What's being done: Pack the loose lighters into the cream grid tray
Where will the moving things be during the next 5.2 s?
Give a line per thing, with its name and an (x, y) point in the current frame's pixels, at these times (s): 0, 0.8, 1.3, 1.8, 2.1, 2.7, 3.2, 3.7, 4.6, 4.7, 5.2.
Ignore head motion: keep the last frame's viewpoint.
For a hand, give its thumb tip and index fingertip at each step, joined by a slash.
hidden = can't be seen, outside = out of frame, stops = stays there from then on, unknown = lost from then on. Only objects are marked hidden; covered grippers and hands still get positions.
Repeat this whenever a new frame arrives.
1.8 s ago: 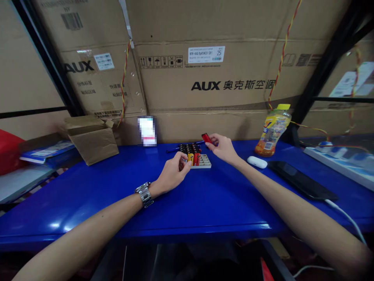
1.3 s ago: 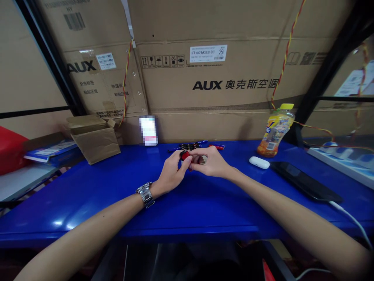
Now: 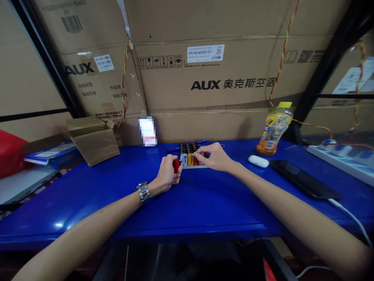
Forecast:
red lighter: (176, 165) (186, 159) (196, 145) (202, 148) stops
red lighter: hidden hidden hidden hidden hidden (213, 147) (216, 144) (191, 157) (172, 155) (173, 156) (175, 158)
left hand: (176, 155)/(177, 169) (190, 159)/(189, 159) (187, 154)/(187, 154) (187, 153)/(192, 164) (187, 154)/(192, 165) (188, 155)/(192, 166) (188, 156)/(191, 162) (189, 156)/(191, 161) (180, 148)/(176, 161) (183, 151)/(175, 161) (186, 155)/(177, 162)
right hand: (195, 154)/(197, 161) (193, 153)/(197, 162) (203, 135)/(203, 140) (203, 143)/(205, 145) (203, 144)/(200, 140) (213, 150)/(214, 148) (213, 145)/(212, 140) (186, 166)/(189, 153) (197, 153)/(196, 154) stops

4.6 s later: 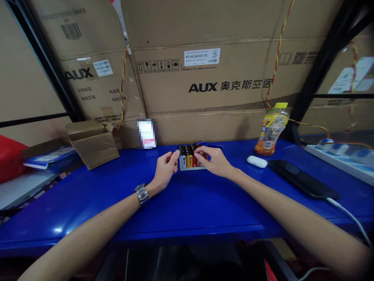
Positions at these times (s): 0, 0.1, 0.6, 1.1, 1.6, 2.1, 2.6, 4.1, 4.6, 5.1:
red lighter: (171, 157) (172, 158) (174, 160) (185, 167) (208, 147) (200, 151) (200, 151) (200, 151) hidden hidden
red lighter: hidden hidden hidden hidden hidden hidden hidden (206, 152) (189, 151) (176, 155)
left hand: (179, 150)/(175, 163) (182, 153)/(174, 163) (184, 156)/(176, 164) (192, 170)/(188, 172) (189, 165)/(187, 160) (190, 166)/(188, 163) (190, 167)/(189, 163) (190, 168)/(191, 168) (189, 160)/(188, 155) (181, 154)/(184, 154)
right hand: (196, 155)/(195, 156) (196, 155)/(195, 156) (195, 157)/(194, 158) (189, 163)/(189, 164) (214, 139)/(213, 143) (207, 146)/(204, 140) (210, 148)/(204, 143) (210, 154)/(210, 153) (192, 158)/(189, 150) (198, 152)/(196, 151)

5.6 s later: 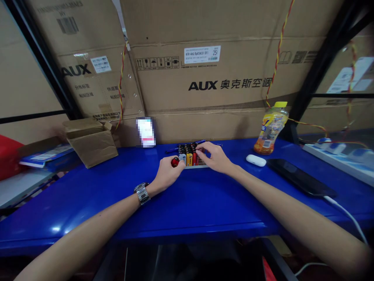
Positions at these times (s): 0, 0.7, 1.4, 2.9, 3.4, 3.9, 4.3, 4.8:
cream grid tray: (193, 162) (193, 162) (193, 162) (200, 158) (212, 153) (212, 153) (192, 153) (191, 154)
red lighter: (175, 162) (177, 162) (199, 142) (210, 151) hidden hidden hidden hidden
red lighter: hidden hidden hidden (182, 149) (186, 148) (201, 167) (199, 170) (186, 165)
red lighter: hidden hidden hidden (182, 151) (187, 150) (201, 170) (198, 173) (186, 168)
red lighter: hidden hidden hidden (182, 154) (187, 153) (200, 173) (199, 176) (187, 171)
left hand: (184, 160)/(175, 168) (187, 166)/(178, 169) (188, 169)/(187, 156) (177, 167)/(180, 153) (184, 160)/(184, 151) (196, 175)/(201, 168) (197, 178)/(200, 170) (189, 172)/(180, 172)
right hand: (198, 152)/(196, 152) (197, 152)/(195, 151) (210, 136)/(210, 138) (208, 167)/(201, 144) (218, 161)/(212, 142) (217, 161)/(211, 141) (201, 158)/(201, 141) (191, 164)/(187, 163)

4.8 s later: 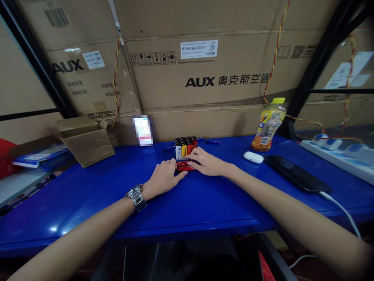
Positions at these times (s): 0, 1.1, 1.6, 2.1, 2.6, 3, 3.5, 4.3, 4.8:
red lighter: (183, 163) hidden (188, 158) (197, 155) (203, 153) (202, 154) (203, 147) (196, 148) hidden
red lighter: (183, 166) (177, 162) (174, 162) (174, 157) (172, 161) (173, 160) (175, 159) (177, 160) (184, 157)
red lighter: (185, 169) (189, 169) (176, 166) hidden hidden hidden hidden hidden hidden
left hand: (186, 170)/(177, 170) (185, 165)/(181, 160) (177, 149)/(176, 151) (176, 148)/(175, 163) (184, 159)/(175, 167) (183, 160)/(174, 166) (187, 158)/(179, 164) (185, 163)/(183, 164) (185, 166)/(186, 160)
right hand: (189, 162)/(185, 161) (190, 163)/(190, 165) (190, 162)/(191, 163) (193, 146)/(195, 159) (202, 143)/(202, 157) (202, 144)/(201, 157) (200, 138)/(202, 143) (199, 143)/(199, 138) (187, 152)/(187, 150)

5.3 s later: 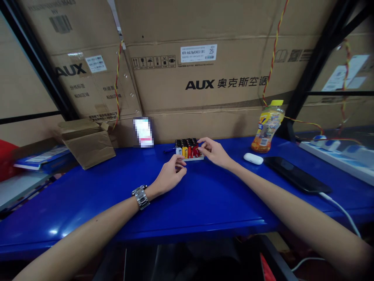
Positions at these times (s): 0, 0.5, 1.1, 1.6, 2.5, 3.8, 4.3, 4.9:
red lighter: hidden (188, 164) (195, 164) (198, 166) (197, 151) (196, 152) (196, 152) hidden
blue lighter: (169, 151) (169, 151) (169, 151) (169, 151) (169, 151) (171, 148) (173, 173) (183, 157)
blue lighter: (213, 144) (213, 144) (213, 144) (213, 144) hidden (206, 144) (211, 159) (194, 157)
left hand: (186, 168)/(185, 159) (183, 165)/(184, 162) (184, 166)/(185, 164) (184, 167)/(186, 165) (185, 168)/(187, 168) (173, 149)/(175, 147) (165, 180)/(171, 169) (181, 162)/(183, 156)
right hand: (199, 148)/(197, 144) (189, 167)/(184, 162) (193, 167)/(193, 164) (196, 169)/(193, 164) (199, 150)/(199, 143) (201, 145)/(199, 147) (214, 160)/(208, 160) (192, 160)/(186, 158)

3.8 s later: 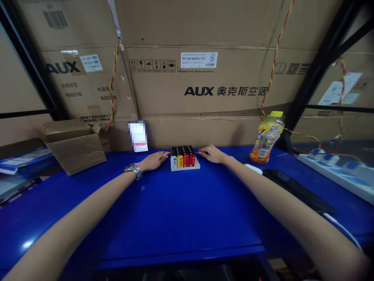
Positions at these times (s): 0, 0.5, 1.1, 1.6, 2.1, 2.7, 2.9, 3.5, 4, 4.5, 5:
cream grid tray: (185, 162) (185, 162) (179, 156) (179, 156) (177, 157) stops
blue lighter: (166, 155) (165, 184) (178, 165) (178, 167) stops
blue lighter: (202, 151) (207, 169) (189, 166) (184, 183) stops
blue lighter: hidden hidden hidden (192, 172) (192, 172) (188, 176) (191, 174) (195, 165) (203, 157) (209, 157) (201, 154)
left hand: (168, 156)/(171, 153) (157, 191)/(164, 178) (176, 172)/(178, 164) (176, 172)/(177, 166) stops
right hand: (198, 153)/(195, 154) (210, 170)/(204, 169) (187, 169)/(181, 167) (190, 159)/(187, 157) (190, 164)/(185, 161) (191, 177)/(184, 174) (191, 175)/(187, 171) (190, 166)/(191, 163) (198, 149)/(198, 157) (209, 144)/(206, 151) (200, 144)/(201, 147)

